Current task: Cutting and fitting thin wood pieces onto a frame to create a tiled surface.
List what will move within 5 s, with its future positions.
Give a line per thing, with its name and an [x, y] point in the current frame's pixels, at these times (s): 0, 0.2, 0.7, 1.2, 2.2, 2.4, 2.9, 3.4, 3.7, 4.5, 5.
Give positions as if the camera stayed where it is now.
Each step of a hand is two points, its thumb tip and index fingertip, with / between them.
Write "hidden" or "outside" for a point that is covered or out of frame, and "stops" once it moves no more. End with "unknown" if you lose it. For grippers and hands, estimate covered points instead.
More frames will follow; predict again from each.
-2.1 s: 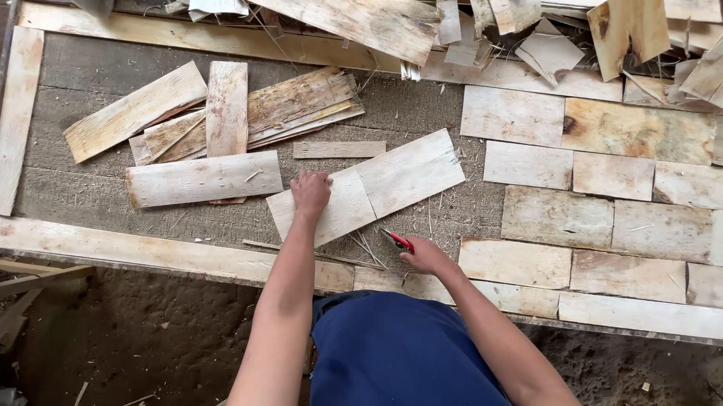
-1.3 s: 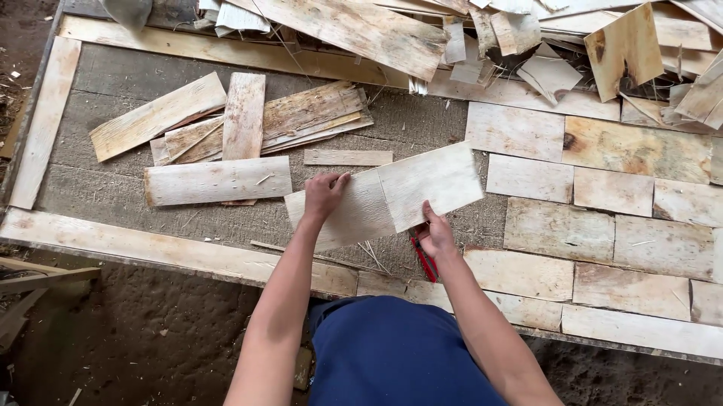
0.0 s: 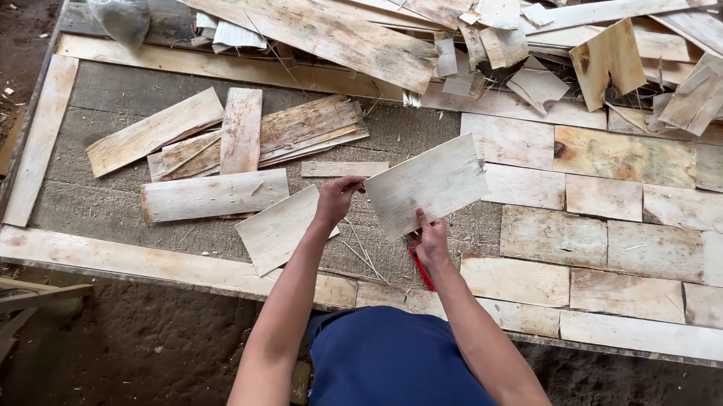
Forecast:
red utility knife: [420, 265] [420, 267] [420, 267] [417, 259] [430, 235] [431, 227] [450, 214] [445, 204] [433, 210] [433, 224] [432, 223]
pale veneer piece with a ragged end: [427, 186] [423, 188] [408, 188] [357, 211] [370, 225] [374, 225] [393, 195] [384, 180] stops
narrow wooden straightedge strip: [345, 168] [345, 168] [345, 168] [345, 168] [345, 168] [345, 168] [355, 142] [380, 170] [387, 181] [406, 189] [407, 188]
left hand: [360, 187]/[365, 181] [356, 186]/[364, 183] [356, 175]/[357, 173] [339, 192]/[342, 187] [355, 186]/[356, 173] [343, 173]/[348, 157] [347, 158]/[345, 140] [372, 169]/[381, 165] [390, 187]/[388, 177] [408, 203]/[406, 175] [411, 204]/[409, 173]
right hand: [415, 207]/[415, 208] [418, 211]/[418, 215] [402, 218]/[404, 218] [408, 263]/[423, 249] [411, 228]/[417, 232] [415, 224]/[420, 229] [433, 206]/[440, 215] [427, 200]/[433, 193] [415, 206]/[416, 205] [416, 224]/[421, 224] [415, 225]/[421, 224]

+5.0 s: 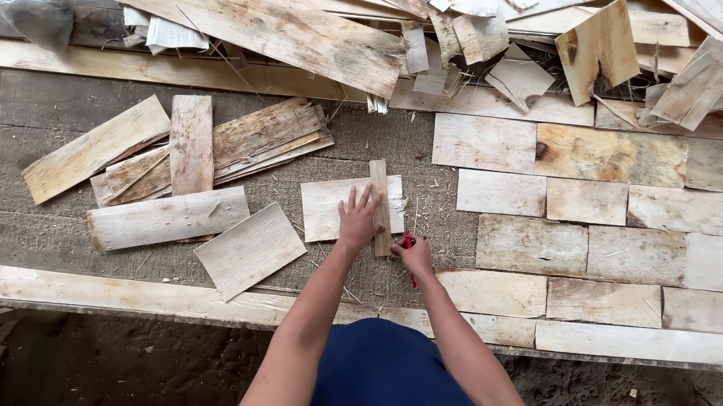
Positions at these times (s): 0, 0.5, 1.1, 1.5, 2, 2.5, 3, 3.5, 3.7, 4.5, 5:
red utility knife: [408, 246] [410, 245] [410, 242] [410, 242] [410, 242] [414, 239] [408, 240] [408, 241] [408, 241] [403, 204] [390, 189]
right hand: [390, 248]/[396, 246] [392, 248]/[400, 245] [394, 249]/[402, 246] [395, 249]/[402, 246] [394, 251]/[402, 247] [405, 240]/[408, 237] [393, 249]/[399, 250] [392, 251]/[400, 250] [392, 250]/[401, 250] [389, 216]/[396, 225] [376, 199]/[389, 204]

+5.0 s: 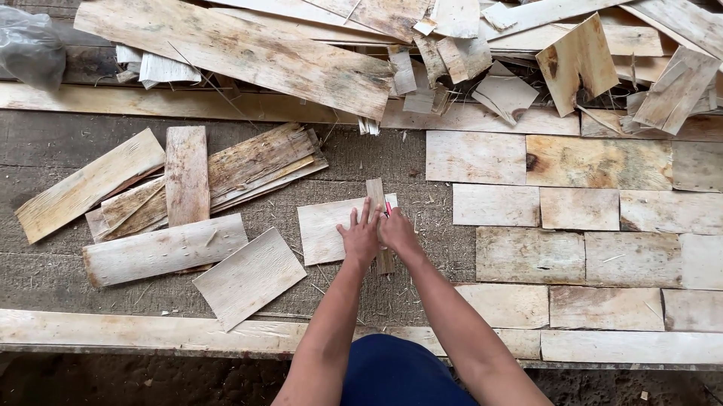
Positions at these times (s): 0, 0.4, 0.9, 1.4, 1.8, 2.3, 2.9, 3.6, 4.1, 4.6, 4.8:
red utility knife: [387, 210] [387, 209] [395, 251] [400, 268] [396, 213] [385, 204] [380, 202] [385, 211] [393, 254] [403, 258] [400, 236]
left hand: [382, 250]/[380, 209] [380, 247]/[380, 211] [386, 251]/[382, 212] [387, 252]/[380, 212] [387, 250]/[379, 212] [377, 243]/[378, 210] [374, 243]/[376, 210] [378, 235]/[379, 210] [380, 244]/[380, 212] [384, 249]/[379, 212] [384, 248]/[378, 212]
right hand: [374, 220]/[387, 224] [375, 220]/[387, 224] [382, 263]/[391, 267] [388, 279]/[397, 282] [387, 222]/[394, 228] [374, 216]/[386, 221] [369, 214]/[381, 218] [373, 222]/[384, 228] [384, 266]/[392, 271] [395, 270]/[399, 277] [390, 248]/[398, 254]

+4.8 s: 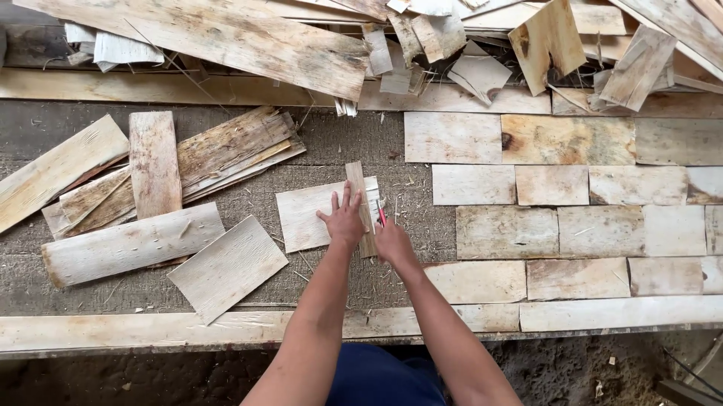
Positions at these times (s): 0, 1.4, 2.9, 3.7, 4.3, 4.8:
red utility knife: [382, 217] [376, 238] [367, 186] [377, 230] [381, 249] [383, 215]
right hand: [373, 229]/[381, 235] [369, 247]/[378, 251] [360, 195]/[366, 206] [370, 237]/[376, 249] [374, 257]/[379, 268] [378, 223]/[381, 234]

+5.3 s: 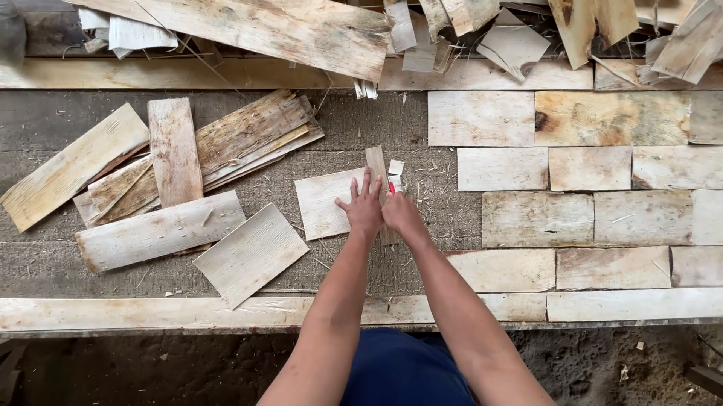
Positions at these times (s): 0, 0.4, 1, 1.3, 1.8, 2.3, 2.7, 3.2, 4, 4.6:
red utility knife: [391, 188] [396, 219] [400, 239] [407, 249] [401, 225] [435, 242] [383, 245] [393, 245] [390, 257] [385, 257]
pale veneer piece with a ragged end: [347, 203] [347, 203] [347, 203] [347, 203] [348, 202] [336, 201] [300, 241] [311, 265] [312, 256] [303, 254]
narrow wooden straightedge strip: [382, 195] [381, 195] [380, 194] [383, 193] [382, 193] [428, 202] [376, 213] [313, 227] stops
left hand: [385, 204]/[381, 182] [387, 218]/[380, 183] [389, 220]/[381, 180] [389, 218]/[383, 181] [365, 212]/[358, 174] [338, 172]/[336, 167] [327, 203]/[312, 206] [343, 230]/[324, 229] [339, 212]/[324, 216] [333, 211]/[316, 217]
right hand: [386, 198]/[391, 208] [386, 226]/[390, 239] [395, 246]/[398, 255] [394, 257]/[400, 263] [381, 238]/[398, 233] [411, 243]/[416, 251] [369, 243]/[371, 252] [368, 247]/[374, 255] [371, 259]/[378, 268] [356, 274]/[375, 279]

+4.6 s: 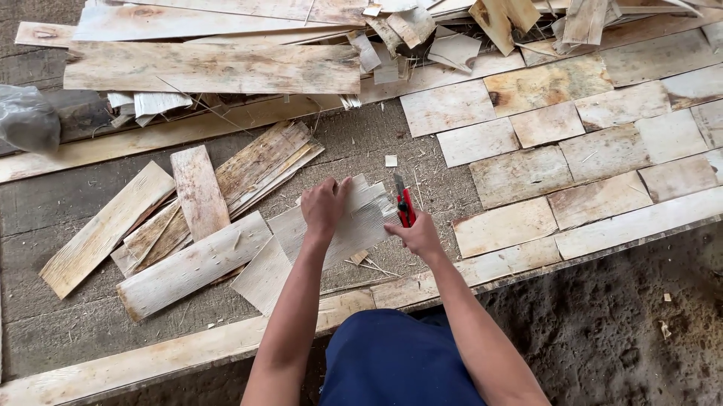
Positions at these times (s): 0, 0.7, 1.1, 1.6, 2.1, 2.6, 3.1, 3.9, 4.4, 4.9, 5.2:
red utility knife: [404, 208] [408, 210] [420, 215] [406, 205] [404, 203] [418, 206] [437, 197] [379, 182] [376, 184] [379, 191] [382, 196]
pale veneer piece with a ragged end: [334, 226] [332, 231] [331, 230] [336, 237] [335, 241] [348, 239] [346, 223] [339, 212] stops
left hand: [352, 181]/[337, 195] [350, 186]/[337, 200] [346, 185]/[335, 199] [363, 197]/[347, 207] [369, 200]/[352, 210] [375, 199]/[359, 208] [365, 190]/[357, 193] [374, 207]/[360, 177] stops
right hand: [384, 230]/[401, 229] [389, 231]/[404, 232] [396, 223]/[408, 219] [393, 206]/[398, 211] [385, 225]/[394, 219] [396, 214]/[404, 212] [414, 205]/[419, 203] [373, 191]/[382, 198] [371, 193]/[382, 198] [375, 199]/[385, 205] [377, 205]/[387, 212]

